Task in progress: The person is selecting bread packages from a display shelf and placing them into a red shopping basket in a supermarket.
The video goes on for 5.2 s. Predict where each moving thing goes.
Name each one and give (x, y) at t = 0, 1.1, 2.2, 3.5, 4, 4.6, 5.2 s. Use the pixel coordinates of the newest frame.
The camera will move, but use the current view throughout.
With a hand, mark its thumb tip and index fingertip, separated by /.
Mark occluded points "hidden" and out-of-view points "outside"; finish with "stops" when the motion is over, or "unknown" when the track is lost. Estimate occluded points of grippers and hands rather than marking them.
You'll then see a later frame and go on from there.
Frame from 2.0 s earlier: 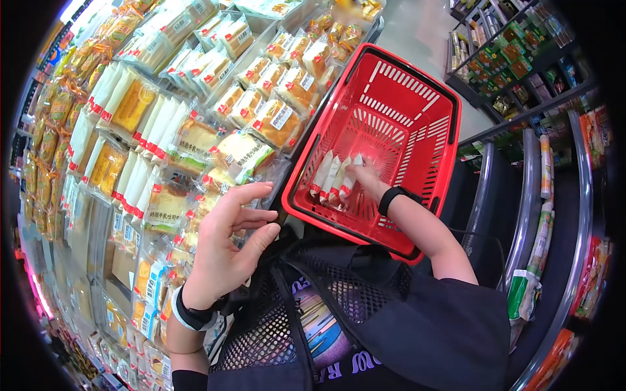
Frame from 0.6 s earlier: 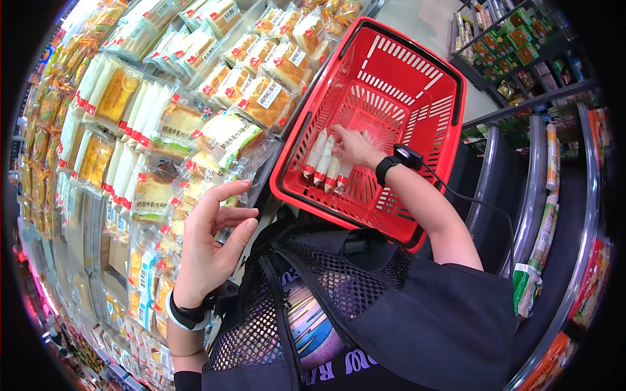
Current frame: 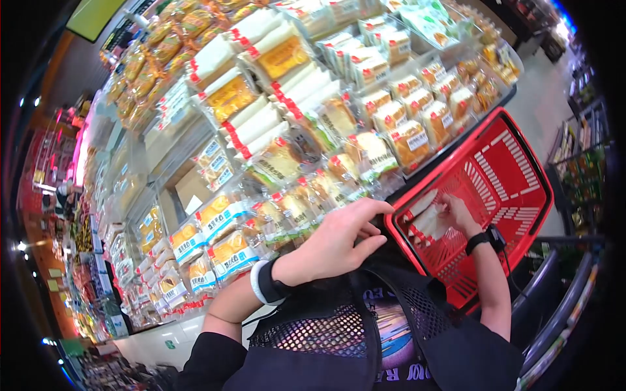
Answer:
yellow toast packet: (433, 224) (447, 222) (393, 192) (391, 195) (392, 191) (387, 195) (385, 195)
yellow toast packet: hidden hidden (440, 246) (444, 224) (444, 224) (444, 224) (441, 241)
left hand: (379, 239)/(390, 210) (408, 241)/(404, 187) (370, 204)/(368, 179) (369, 202)/(361, 172) (369, 198)/(361, 169) (366, 205)/(357, 174) (365, 206)/(354, 177)
right hand: (441, 218)/(439, 203) (480, 179)/(480, 182) (439, 244)/(450, 239) (413, 312)/(420, 293) (405, 282)/(417, 267) (438, 255)/(441, 246) (444, 230)/(439, 224)

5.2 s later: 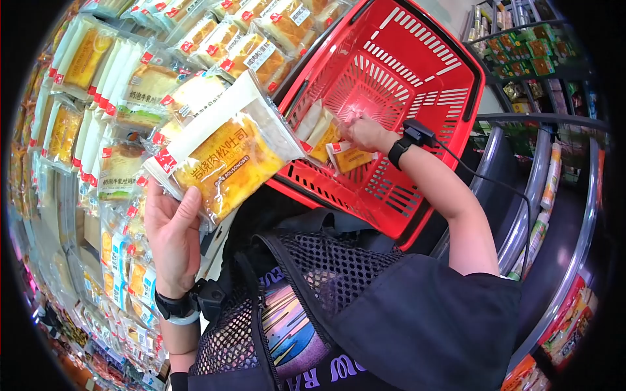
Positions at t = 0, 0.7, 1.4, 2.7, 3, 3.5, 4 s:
yellow toast packet: (225, 152) (222, 146) (204, 162) (205, 165) (204, 165) (212, 162) (149, 166)
yellow toast packet: (352, 154) (364, 124) (375, 117) (290, 125) (259, 166) (234, 201) (176, 197)
left hand: (192, 188)/(175, 153) (189, 176)/(175, 141) (173, 183)/(169, 149) (174, 181)/(173, 152) (183, 186)/(175, 150) (226, 224)/(202, 156) (167, 232)/(134, 191)
right hand: (351, 140)/(344, 135) (372, 107)/(385, 107) (372, 73)/(354, 70) (296, 107)/(287, 86) (292, 181)/(270, 118) (245, 205)/(224, 142) (336, 121)/(337, 94)

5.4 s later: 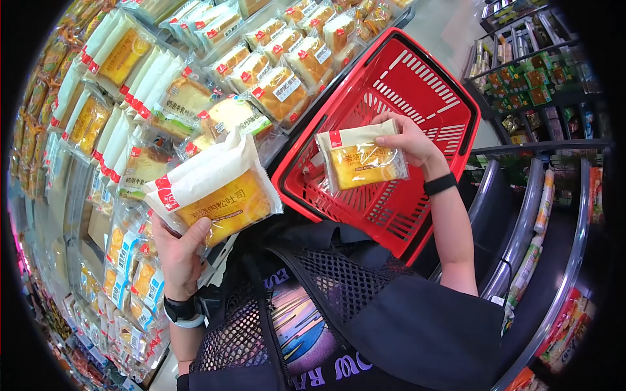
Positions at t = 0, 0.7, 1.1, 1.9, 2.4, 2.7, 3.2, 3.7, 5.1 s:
yellow toast packet: (201, 163) (208, 160) (199, 164) (206, 162) (195, 148) (144, 198) (130, 208) (136, 210) (186, 152)
yellow toast packet: (220, 197) (224, 195) (216, 197) (222, 193) (210, 192) (180, 185) (94, 210) (94, 214) (199, 188)
yellow toast packet: (363, 156) (356, 175) (412, 158) (405, 164) (392, 167) (387, 169) (380, 172) (381, 174) (371, 167)
left hand: (206, 220)/(179, 189) (213, 218)/(187, 184) (209, 220)/(184, 182) (208, 218)/(187, 184) (177, 212)/(188, 180) (145, 206)/(178, 180) (135, 211)/(174, 168) (143, 207)/(177, 168) (156, 211)/(179, 181)
right hand: (375, 144)/(371, 129) (388, 160)/(384, 125) (406, 123)/(370, 103) (386, 119)/(333, 97) (372, 115)/(324, 99) unknown

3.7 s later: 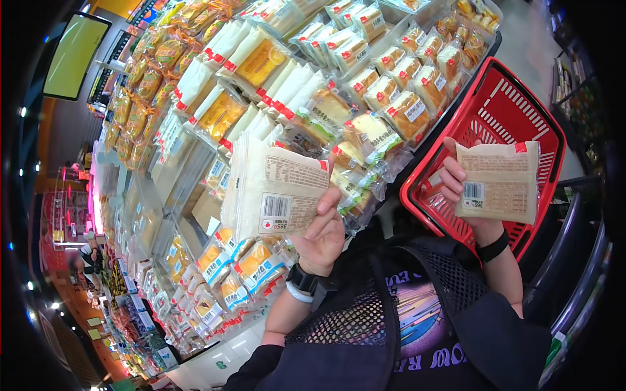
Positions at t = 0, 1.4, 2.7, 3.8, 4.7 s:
yellow toast packet: (284, 191) (341, 150) (347, 196) hidden hidden
yellow toast packet: (237, 186) (349, 182) (357, 194) hidden hidden
yellow toast packet: (497, 182) (489, 176) (402, 193) (448, 194) (456, 181)
left hand: (291, 189)/(332, 162) (309, 193)/(329, 174) (381, 224)/(361, 169) (429, 244)/(413, 155) (393, 243)/(394, 201)
right hand: (480, 144)/(443, 139) (491, 141)/(441, 142) (413, 180)/(423, 144) (467, 203)/(464, 145) (464, 192)/(457, 171)

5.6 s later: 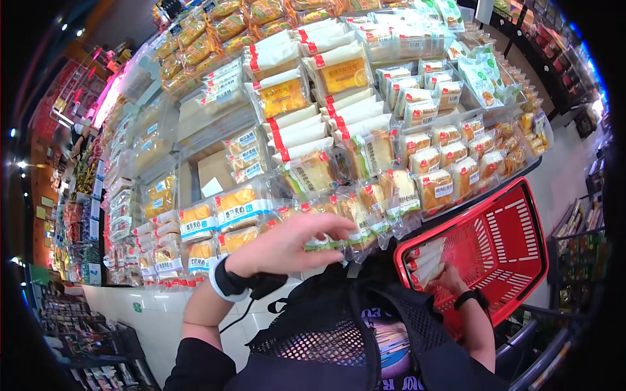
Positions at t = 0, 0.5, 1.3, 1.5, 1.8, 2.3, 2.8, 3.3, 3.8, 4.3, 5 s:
yellow toast packet: (282, 96) (281, 95) (283, 100) (283, 101) (322, 124) (437, 223) (464, 288) (432, 282) hidden hidden hidden
left hand: (339, 257)/(355, 228) (257, 107)/(239, 93) (272, 114)/(267, 95) (268, 115)/(264, 100) (284, 139)/(285, 115) (392, 236)/(420, 218) (352, 166)/(367, 150) (305, 122)/(307, 114) (263, 117)/(265, 112) (271, 126)/(269, 119) (313, 68)/(307, 68)
right hand: (428, 286)/(439, 265) (428, 287)/(450, 261) (422, 273)/(441, 256) (430, 263)/(449, 245) (403, 227)/(413, 204) (445, 218)/(443, 200) (466, 280)/(480, 278) (430, 281)/(445, 278) (429, 277)/(440, 278) (433, 283)/(442, 274) (439, 285)/(446, 275)

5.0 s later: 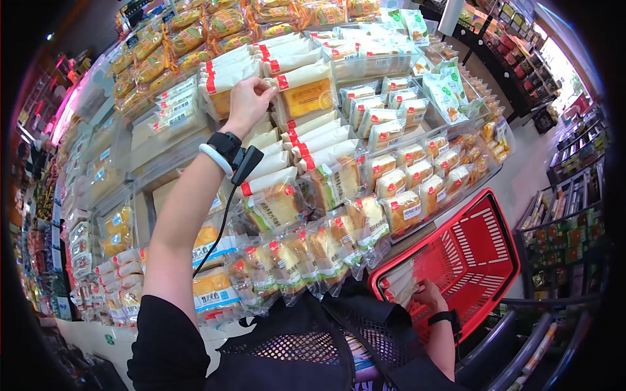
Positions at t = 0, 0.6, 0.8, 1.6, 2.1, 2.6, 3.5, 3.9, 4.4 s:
yellow toast packet: (306, 96) (402, 220) (383, 240) (401, 237) (401, 236) (400, 235) (429, 237) stops
yellow toast packet: hidden (305, 91) (305, 91) (304, 92) (302, 85) (287, 79) (246, 160) (304, 169) (297, 174)
left hand: (275, 90)/(268, 89) (360, 191)/(360, 188) (367, 192)/(367, 188) (277, 100)/(272, 104) (270, 83)/(270, 80) (266, 101)/(275, 105) (286, 157)/(308, 162) (308, 162)/(318, 168) (303, 164)/(316, 171)
right hand: (413, 297)/(418, 286) (418, 238)/(428, 220) (405, 249)/(410, 226) (422, 246)/(427, 232) (437, 241)/(435, 230) (446, 241)/(435, 228) (418, 217)/(384, 203) stops

